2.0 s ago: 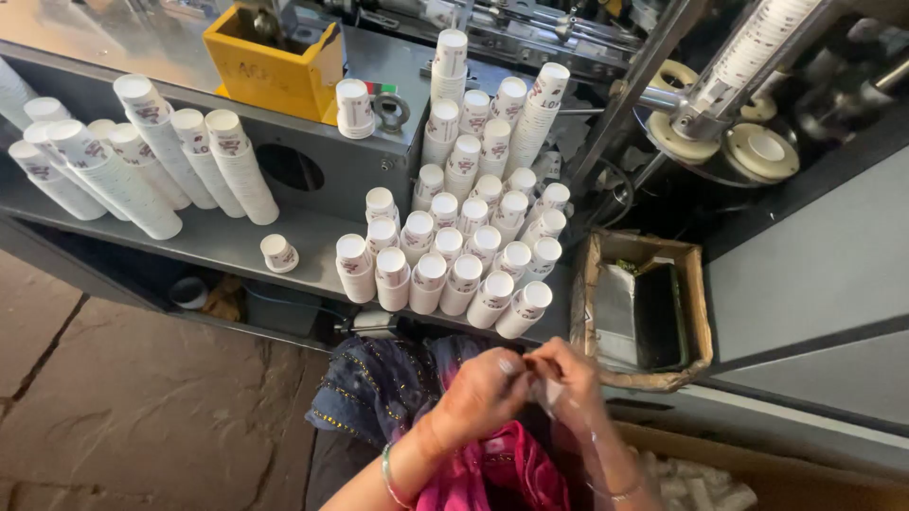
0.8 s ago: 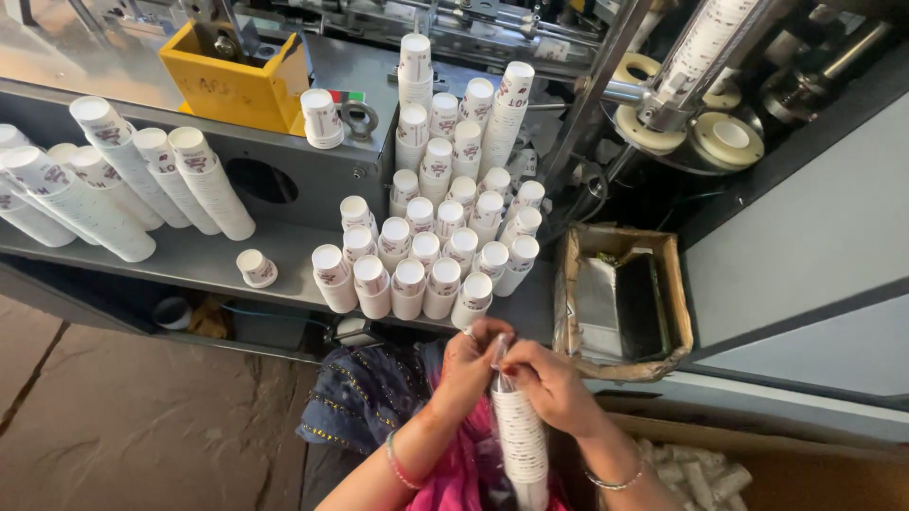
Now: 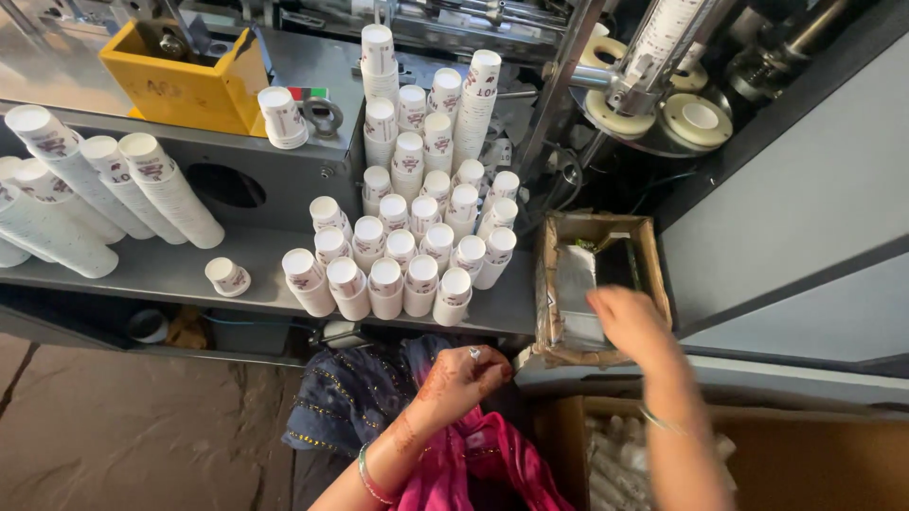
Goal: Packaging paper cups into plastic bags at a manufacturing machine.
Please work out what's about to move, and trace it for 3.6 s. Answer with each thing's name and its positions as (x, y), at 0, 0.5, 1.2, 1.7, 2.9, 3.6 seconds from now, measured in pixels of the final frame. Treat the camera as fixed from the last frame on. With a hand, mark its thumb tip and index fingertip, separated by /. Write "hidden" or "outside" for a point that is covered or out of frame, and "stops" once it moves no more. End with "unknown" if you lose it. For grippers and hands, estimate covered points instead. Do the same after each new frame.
clear plastic bag: hidden (568, 290) (508, 410) (505, 416) (526, 376) (497, 409)
stack of paper cups: (494, 257) (494, 257) (494, 257) (481, 311) (488, 304) (499, 424)
left hand: (502, 370)/(506, 367) (488, 355)/(493, 357) (500, 366)/(488, 378) (492, 399)/(493, 393) (471, 319)/(481, 317) (474, 327)/(478, 319)
right hand: (591, 299)/(591, 299) (580, 287)/(576, 284) (521, 266)/(525, 261) (494, 317)/(511, 298) (522, 294)/(521, 292) (502, 346)/(502, 344)

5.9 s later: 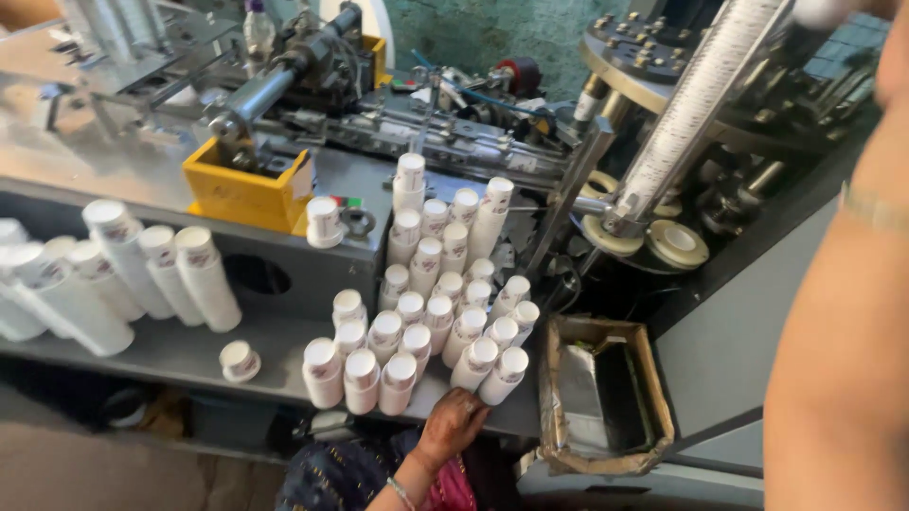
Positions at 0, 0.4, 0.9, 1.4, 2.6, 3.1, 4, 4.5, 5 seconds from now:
long stack of paper cups: hidden (480, 408) (495, 388) (495, 395) (522, 368) (523, 438) (501, 423) (372, 176) (447, 393)
left hand: (487, 409)/(482, 409) (388, 390)/(419, 370) (450, 456)/(435, 423) (442, 444)/(429, 425) (437, 417)/(444, 438) (466, 470)/(473, 439) (434, 467)/(406, 421) (345, 446)/(322, 411) (321, 476)/(371, 440)

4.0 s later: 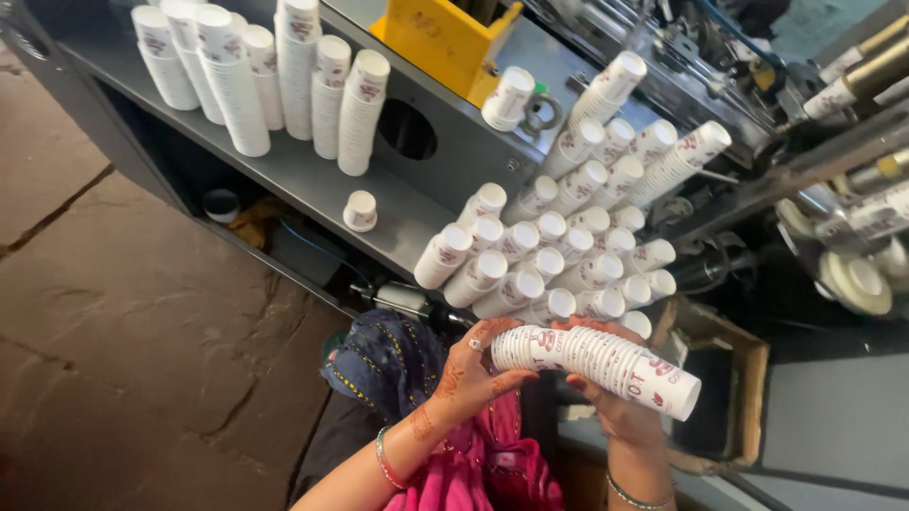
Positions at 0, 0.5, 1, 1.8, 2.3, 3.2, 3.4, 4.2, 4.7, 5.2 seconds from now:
long stack of paper cups: (596, 362) (570, 45) (562, 313) (611, 408) (613, 385) (561, 336) stops
short stack of paper cups: (361, 210) (361, 210) (361, 210) (356, 205) (512, 362) hidden hidden hidden hidden hidden
left hand: (533, 377)/(515, 324) (453, 325)/(435, 283) (435, 344)/(474, 328) (367, 217)/(343, 198) (514, 376)/(507, 350) (537, 347)/(528, 358) (547, 348)/(540, 360) (555, 378)/(540, 399) (520, 383)/(520, 398) (543, 394)/(536, 406)
right hand: (575, 382)/(599, 327) (527, 78)/(546, 35) (517, 320)/(520, 267) (573, 422)/(592, 378) (583, 398)/(600, 360) (560, 363)/(571, 336) (577, 353)/(592, 320) (715, 158)/(749, 141) (744, 258)/(743, 254) (661, 370)/(658, 363)

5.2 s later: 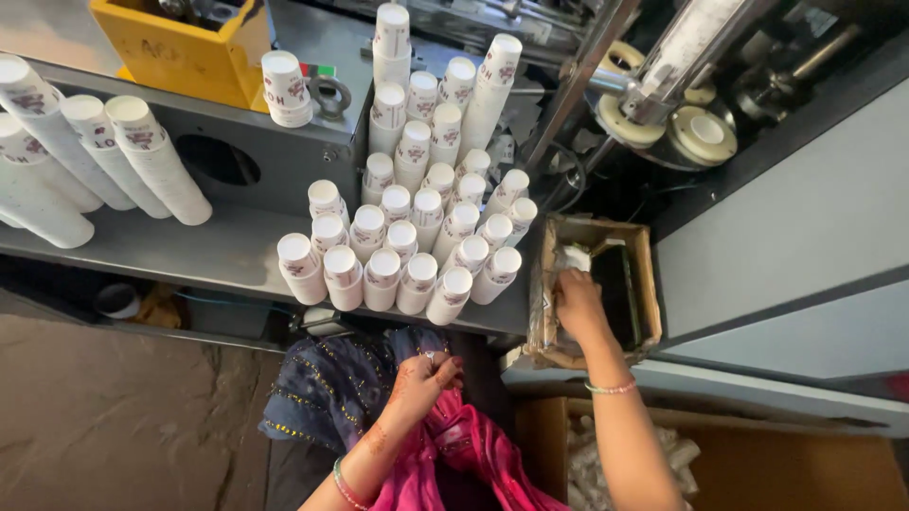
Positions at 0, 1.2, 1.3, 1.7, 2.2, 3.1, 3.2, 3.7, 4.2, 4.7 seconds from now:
long stack of paper cups: (449, 295) (449, 295) (449, 295) (449, 295) (459, 318) (474, 426) (473, 430) hidden hidden hidden
clear plastic bag: hidden (567, 380) (570, 359) (568, 374) (507, 277) (474, 423) (473, 430) hidden hidden hidden
clear plastic bag: hidden hidden hidden hidden hidden hidden hidden hidden (568, 312) (491, 366)
left hand: (457, 357)/(459, 370) (481, 358)/(488, 348) (476, 365)/(479, 366) (485, 391)/(479, 391) (432, 317)/(434, 312) (495, 390)/(484, 367) (501, 389)/(495, 370) (478, 360)/(484, 359) (507, 323)/(503, 315) (474, 327)/(473, 329)
right hand: (562, 288)/(557, 283) (522, 367)/(522, 362) (518, 361)/(514, 369) (473, 348)/(477, 350) (479, 303)/(480, 292) (495, 390)/(506, 377) (502, 417)/(520, 399) (564, 282)/(562, 281) (584, 304)/(577, 298) (501, 351)/(498, 346)

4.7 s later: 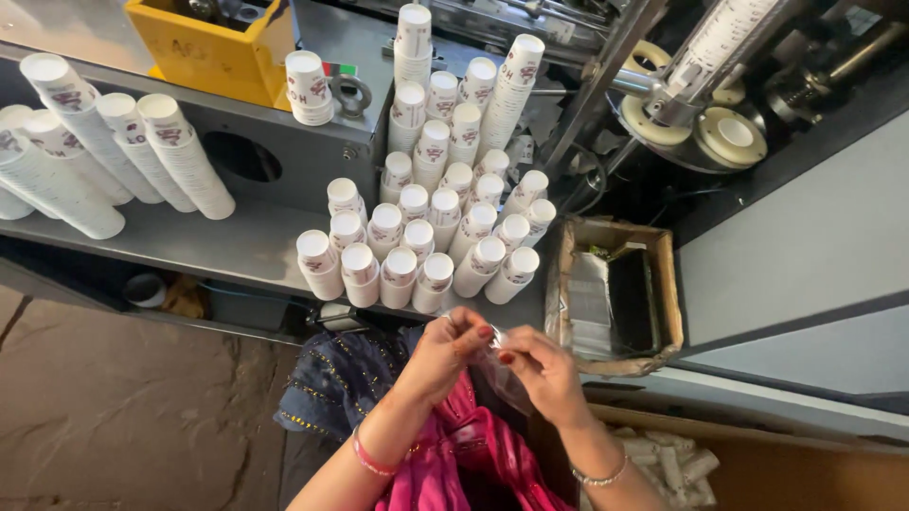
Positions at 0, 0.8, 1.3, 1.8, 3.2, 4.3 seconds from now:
clear plastic bag: (500, 369) (488, 434) (493, 388) (516, 366) (481, 426) hidden
stack of paper cups: (513, 274) (462, 305) (461, 298) (461, 298) (478, 433) hidden
left hand: (484, 329)/(483, 331) (465, 385)/(475, 372) (452, 350)/(461, 355) (472, 353)/(472, 356) (500, 392)/(501, 374) (505, 345)/(505, 335)
right hand: (510, 355)/(508, 349) (481, 313)/(489, 298) (496, 359)/(492, 368) (494, 328)/(488, 328) (505, 418)/(517, 394) (541, 361)/(540, 357)

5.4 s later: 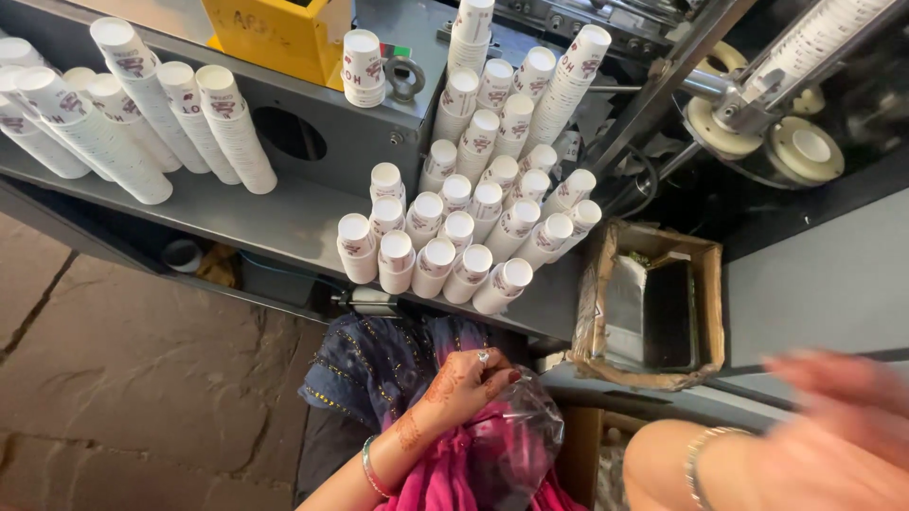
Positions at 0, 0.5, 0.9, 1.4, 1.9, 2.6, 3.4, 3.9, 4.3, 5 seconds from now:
clear plastic bag: (518, 433) (518, 429) (514, 423) (514, 433) (580, 420) (532, 305) (528, 424) hidden hidden hidden
stack of paper cups: (503, 285) (503, 285) (503, 285) (503, 285) (503, 285) (509, 317) (569, 434) hidden hidden hidden
left hand: (516, 375)/(507, 370) (520, 377)/(510, 377) (517, 379)/(509, 377) (492, 364)/(509, 342) (503, 366)/(502, 374) (470, 315)/(471, 311) (527, 393)/(524, 371) (522, 366)/(522, 366) (513, 367)/(512, 368) (517, 373)/(517, 374)

